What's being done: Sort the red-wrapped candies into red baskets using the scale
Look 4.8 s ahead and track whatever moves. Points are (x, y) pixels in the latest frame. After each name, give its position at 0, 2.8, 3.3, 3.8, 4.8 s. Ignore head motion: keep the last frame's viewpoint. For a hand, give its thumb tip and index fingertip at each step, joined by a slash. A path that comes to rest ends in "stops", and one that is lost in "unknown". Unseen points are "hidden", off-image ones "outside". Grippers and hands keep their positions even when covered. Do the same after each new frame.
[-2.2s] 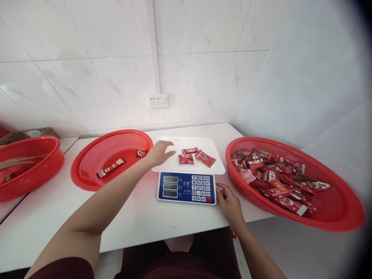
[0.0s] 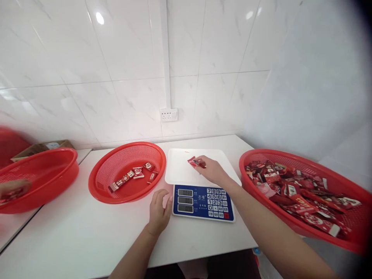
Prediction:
red rectangular candy packet: (196, 163) (140, 175) hidden hidden hidden
pale pink candy packet: hidden (265, 183) (221, 164) stops
right hand: (197, 166)/(194, 161) (273, 184)/(270, 187) (253, 157)/(249, 149) (287, 193)/(277, 186) (265, 186)/(263, 184)

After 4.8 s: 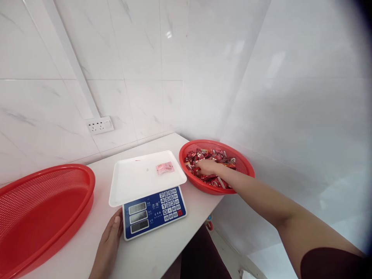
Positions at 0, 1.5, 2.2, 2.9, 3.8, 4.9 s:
right hand: (199, 172)/(198, 171) (218, 174)/(213, 161) (208, 158)/(205, 148) (211, 151)/(209, 149) (188, 164)/(183, 157) (215, 162)/(214, 160)

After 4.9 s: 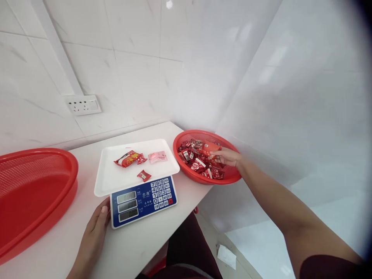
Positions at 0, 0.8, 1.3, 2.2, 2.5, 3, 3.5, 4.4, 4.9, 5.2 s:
small red candy with gold label: (144, 175) (144, 175) (144, 175) (144, 175) (144, 175) (144, 175) (144, 175) (133, 174) (114, 193) (96, 209)
red candy packet with white dots: hidden hidden hidden (158, 156) (151, 161) (191, 191) (208, 174) hidden hidden hidden
right hand: (209, 153)/(208, 151) (212, 158)/(211, 154) (214, 145)/(214, 141) (156, 152)/(154, 151) (149, 152)/(150, 152) (182, 169)/(187, 183) (214, 158)/(209, 165) (184, 182)/(184, 179) (178, 185)/(176, 177) (180, 181)/(180, 186)

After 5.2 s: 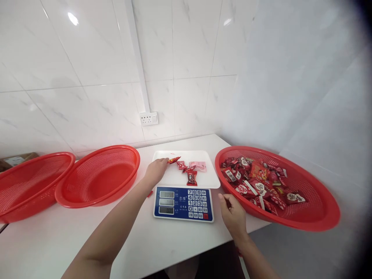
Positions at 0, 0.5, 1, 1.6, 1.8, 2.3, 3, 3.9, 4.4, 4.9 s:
pale pink candy packet: (198, 166) (198, 166) (198, 166) (198, 166) (198, 166) (198, 166) (198, 166) (190, 164) (143, 167) (98, 188)
small red candy with white print: (181, 165) (181, 165) (181, 165) (181, 165) (180, 166) (181, 163) (98, 177) stops
red and yellow snack packet: (173, 160) (146, 169) (119, 179) stops
dark red candy packet: (191, 177) (192, 177) (192, 176) (197, 175) (194, 175) (192, 172) (187, 170) (109, 190) hidden hidden
left hand: (168, 163)/(170, 162) (128, 164)/(129, 162) (145, 197)/(150, 196) (142, 169)/(144, 166) (175, 172)/(180, 164) (178, 165)/(178, 163) (145, 170)/(145, 166) (157, 171)/(156, 162) (141, 168)/(141, 167) (147, 191)/(144, 183)
right hand: (219, 196)/(219, 202) (189, 177)/(193, 175) (190, 178)/(190, 175) (195, 177)/(193, 173) (194, 177)/(190, 165) (192, 174)/(189, 160) (184, 176)/(181, 163) (190, 164)/(186, 163) (210, 180)/(201, 171) (260, 185)/(250, 175)

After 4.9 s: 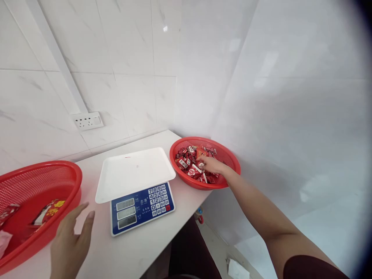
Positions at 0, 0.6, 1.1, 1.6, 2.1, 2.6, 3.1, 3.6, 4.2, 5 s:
red candy packet with white lettering: hidden (188, 154) (138, 174) stops
gold and red snack packet: hidden hidden hidden hidden (197, 148) (159, 146) (144, 162) stops
red candy packet with dark logo: hidden hidden hidden hidden hidden hidden (147, 158) (155, 172) stops
small red candy with white label: hidden hidden hidden hidden hidden hidden (144, 160) (147, 169) stops
red and orange candy packet: hidden hidden hidden hidden hidden (164, 147) (150, 145) (155, 150) (180, 155) hidden
left hand: (95, 213)/(91, 205) (84, 219)/(88, 216) (85, 222)/(89, 218) (88, 220)/(93, 218) (89, 220)/(92, 219) (88, 220)/(93, 218) (88, 221)/(94, 219) (89, 221)/(95, 219) (87, 220)/(94, 218) (88, 219)/(92, 216)
right hand: (203, 167)/(196, 161) (187, 159)/(184, 153) (174, 161)/(173, 162) (192, 172)/(188, 169) (196, 153)/(197, 153) (162, 150)/(162, 147) (145, 153)/(147, 152) (150, 157)/(154, 156) (172, 160)/(175, 162) (204, 168)/(205, 167)

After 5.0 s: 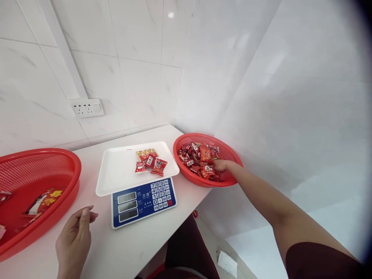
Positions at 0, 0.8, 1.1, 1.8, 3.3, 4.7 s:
tiny red candy: hidden hidden hidden (192, 145) (130, 162) (130, 162)
left hand: (88, 212)/(91, 209) (88, 212)/(91, 209) (89, 212)/(92, 210) (91, 211)/(95, 210) (89, 213)/(95, 211) (81, 217)/(86, 213)
right hand: (206, 165)/(207, 164) (200, 157)/(200, 154) (200, 155)/(198, 152) (188, 147)/(191, 150) (145, 145)/(143, 142) (200, 157)/(196, 151)

